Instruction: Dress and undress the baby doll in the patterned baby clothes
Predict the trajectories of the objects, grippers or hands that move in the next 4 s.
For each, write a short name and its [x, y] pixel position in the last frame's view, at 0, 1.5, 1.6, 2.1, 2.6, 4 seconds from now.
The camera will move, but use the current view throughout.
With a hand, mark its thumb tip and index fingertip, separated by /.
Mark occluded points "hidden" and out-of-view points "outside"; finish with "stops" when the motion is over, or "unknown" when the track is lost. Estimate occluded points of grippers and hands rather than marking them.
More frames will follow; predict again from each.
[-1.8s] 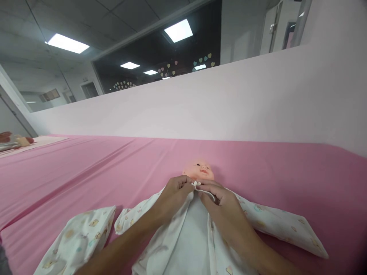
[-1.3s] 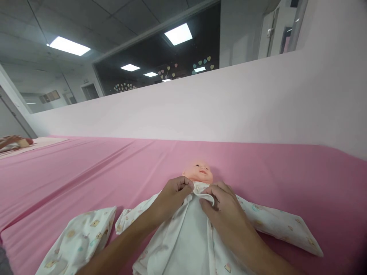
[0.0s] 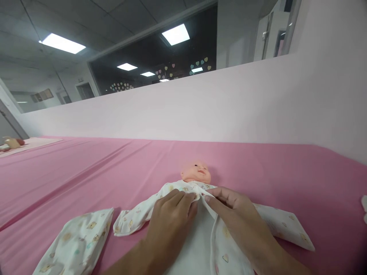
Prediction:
patterned baby shirt: [204, 208] [199, 211] [198, 213] [201, 215] [205, 225] [205, 231]
left hand: [191, 198]/[194, 203] [196, 194]/[190, 210] [195, 192]/[189, 209] [182, 231]/[183, 242] [198, 244]/[199, 248] [208, 256]/[211, 264]
right hand: [205, 192]/[199, 196] [208, 209]/[198, 206] [208, 212]/[199, 208] [220, 234]/[221, 246] [221, 247]/[207, 239] [211, 246]/[207, 251]

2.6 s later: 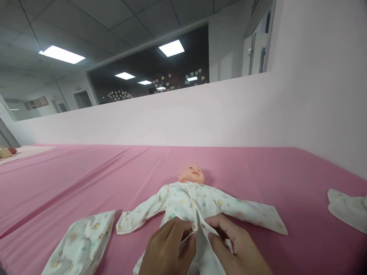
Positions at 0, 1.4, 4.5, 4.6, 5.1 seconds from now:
patterned baby shirt: [196, 210] [196, 214] [203, 195] stops
patterned baby pants: [82, 244] [82, 244] [85, 240] [92, 250] [181, 226]
left hand: [191, 229]/[193, 233] [199, 235]/[202, 242] [87, 255]/[90, 253] [100, 227]/[101, 236] [152, 205]/[151, 201]
right hand: [209, 227]/[199, 224] [202, 229]/[199, 233] [219, 183]/[222, 180] [187, 209]/[188, 198] [216, 187]/[212, 187]

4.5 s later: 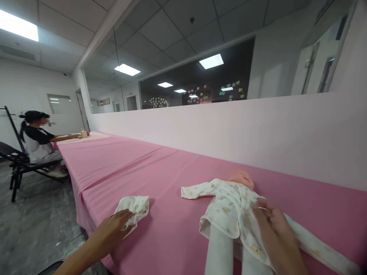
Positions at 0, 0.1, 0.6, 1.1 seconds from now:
patterned baby pants: [132, 212] [139, 220] [224, 231] [229, 232]
left hand: [135, 222]/[136, 222] [150, 204]/[147, 211] [190, 200]/[187, 197] [201, 205]/[201, 208]
right hand: [251, 201]/[253, 201] [221, 212]/[220, 205] [250, 202]/[245, 201] [251, 198]/[246, 208]

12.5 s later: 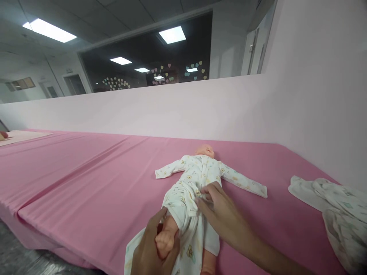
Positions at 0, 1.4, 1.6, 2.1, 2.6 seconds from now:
baby doll: [196, 197] [195, 192] stops
patterned baby pants: [183, 218] [194, 208] [195, 209] [198, 212] [201, 215]
left hand: [174, 229]/[163, 210] [163, 208]/[159, 203] [161, 211]/[156, 202] unknown
right hand: [199, 196]/[201, 198] [209, 227]/[210, 226] unknown

